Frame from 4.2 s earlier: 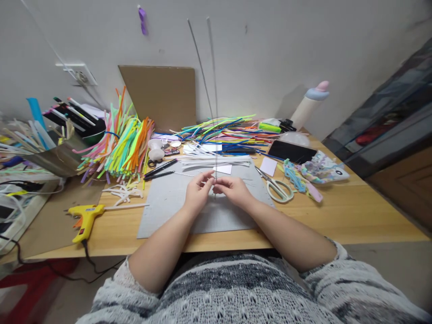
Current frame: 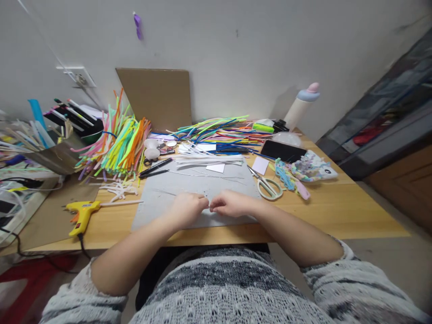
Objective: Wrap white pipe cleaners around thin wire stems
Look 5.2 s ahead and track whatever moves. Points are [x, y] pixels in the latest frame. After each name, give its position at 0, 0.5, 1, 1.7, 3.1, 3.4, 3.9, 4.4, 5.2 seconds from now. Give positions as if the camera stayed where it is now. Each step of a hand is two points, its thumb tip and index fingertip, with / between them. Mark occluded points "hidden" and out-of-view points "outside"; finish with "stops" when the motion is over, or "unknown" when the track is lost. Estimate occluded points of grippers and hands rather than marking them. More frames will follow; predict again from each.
bunch of thin wire stems: [171, 194] [160, 189] [158, 200] [153, 202] [151, 204] stops
white pipe cleaner: hidden hidden hidden [196, 153] [239, 177] [251, 174] [246, 180] [245, 183] [236, 181]
left hand: [203, 205]/[203, 207] [202, 189]/[204, 190] [199, 194]/[203, 197] [196, 194]/[201, 197] [199, 187]/[205, 188] [201, 189]/[209, 188] [203, 191]/[210, 190] [207, 191]/[210, 193] [207, 193]/[208, 196]
right hand: [217, 209]/[213, 214] [216, 190]/[213, 194] [214, 171]/[214, 175] [199, 158]/[199, 157] [217, 185]/[208, 183] [217, 186]/[211, 185] [213, 189]/[211, 190] [213, 190]/[211, 192] [214, 187]/[213, 188]

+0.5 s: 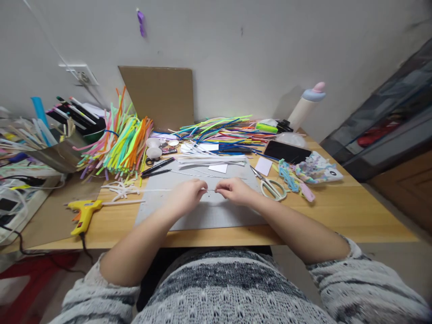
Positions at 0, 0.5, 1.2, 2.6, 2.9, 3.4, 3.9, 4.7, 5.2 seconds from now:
bunch of thin wire stems: [162, 190] [160, 201] [154, 202] [152, 205] stops
white pipe cleaner: hidden hidden [198, 153] [243, 178] [255, 176] [249, 181] [248, 184] [239, 182] [239, 186]
right hand: [218, 192]/[215, 195] [216, 171]/[216, 176] [201, 158]/[201, 157] [220, 186]/[210, 184] [220, 187]/[213, 186] [215, 190]/[213, 191] stops

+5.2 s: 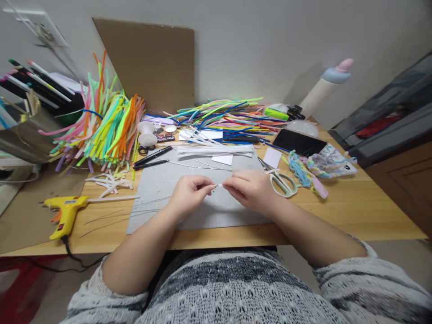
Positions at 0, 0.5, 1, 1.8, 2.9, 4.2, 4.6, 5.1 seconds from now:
white pipe cleaner: [253, 183] [262, 175] [251, 177] [244, 185] [259, 187] [259, 183] [257, 184] [246, 185]
right hand: [227, 187]/[225, 187] [228, 187]/[227, 187] [230, 185]/[224, 185] [227, 186]/[223, 187] [220, 193]/[218, 196] [224, 194]/[222, 197] [220, 193]/[222, 197] [221, 187]/[219, 190]

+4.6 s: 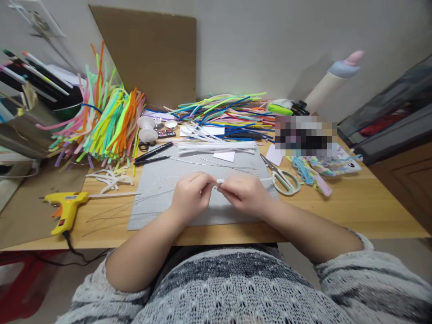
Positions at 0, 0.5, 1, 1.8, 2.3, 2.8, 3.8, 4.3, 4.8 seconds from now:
bunch of thin wire stems: [150, 203] [151, 201] [147, 202] [151, 199] [154, 197] [153, 198] [150, 197] [152, 195] [153, 189]
white pipe cleaner: [259, 181] [248, 183] [217, 176] [221, 180] [234, 181] [233, 182] [242, 182] [225, 181] [226, 182]
right hand: [221, 190]/[223, 194] [223, 185]/[221, 187] [225, 193]/[218, 180] [225, 187]/[220, 180] [225, 183]/[226, 183] [225, 184]/[225, 182] [222, 196]/[219, 197] [222, 189]/[219, 192] [229, 184]/[223, 182]

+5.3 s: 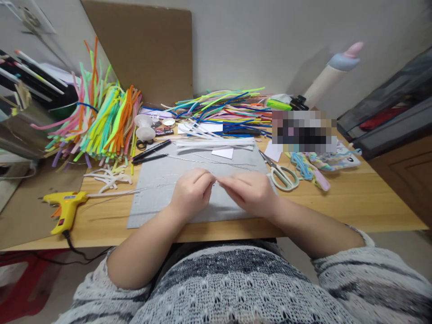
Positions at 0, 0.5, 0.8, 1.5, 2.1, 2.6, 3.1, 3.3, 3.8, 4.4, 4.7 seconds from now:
bunch of thin wire stems: [151, 186] [150, 192] [152, 190] [152, 176] [146, 81] [156, 102] [141, 139] [147, 119] [162, 84] [146, 133] [154, 110]
white pipe cleaner: [229, 181] [227, 179] [229, 187] [234, 186] [241, 179] [228, 183] [228, 179] [242, 151] [210, 183] [240, 149] [242, 149]
left hand: [211, 181]/[216, 183] [210, 180]/[214, 183] [216, 187]/[221, 190] [215, 182]/[223, 184] [224, 173]/[224, 163] [223, 191]/[224, 189] [237, 169]/[239, 175] [212, 178]/[210, 173] [222, 178]/[221, 179] [235, 170]/[230, 169] [202, 166]/[196, 163]
right hand: [224, 188]/[217, 185] [222, 195]/[218, 194] [223, 182]/[220, 184] [236, 169]/[229, 175] [248, 180]/[244, 184] [233, 178]/[230, 183] [226, 190]/[221, 195] [233, 190]/[227, 195] [238, 185]/[232, 190] [226, 189]/[229, 199] [233, 182]/[228, 186]

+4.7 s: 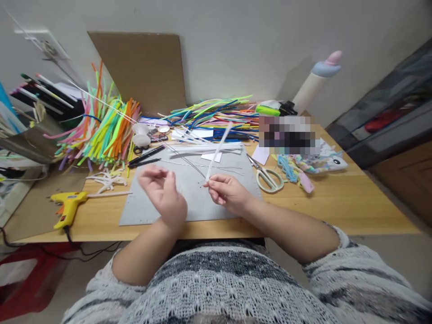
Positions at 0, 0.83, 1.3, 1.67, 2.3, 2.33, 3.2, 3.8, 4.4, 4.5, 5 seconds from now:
bunch of thin wire stems: [135, 122] [137, 124] [129, 143] [129, 142] [135, 135] [135, 133] [133, 129] [134, 133] [135, 109] [136, 103] [138, 119]
white pipe cleaner: [217, 153] [183, 204] [203, 160] [198, 168] [199, 170] [201, 169] [201, 167] [216, 155] [202, 170] [192, 162] [219, 164]
left hand: [176, 169]/[172, 166] [208, 187]/[206, 188] [201, 169]/[198, 163] [200, 170]/[207, 173] [207, 176]/[207, 179] [207, 175]/[207, 177] [208, 171]/[207, 177] [209, 173]/[205, 173] [201, 164]/[206, 167] [204, 168]/[206, 170] [208, 172]/[209, 172]
right hand: [208, 183]/[205, 187] [207, 182]/[206, 188] [203, 190]/[205, 196] [208, 195]/[205, 200] [206, 182]/[207, 188] [206, 182]/[207, 188] [209, 188]/[206, 191] [207, 188]/[209, 196] [208, 186]/[206, 190] [209, 184]/[208, 187] [207, 182]/[209, 189]

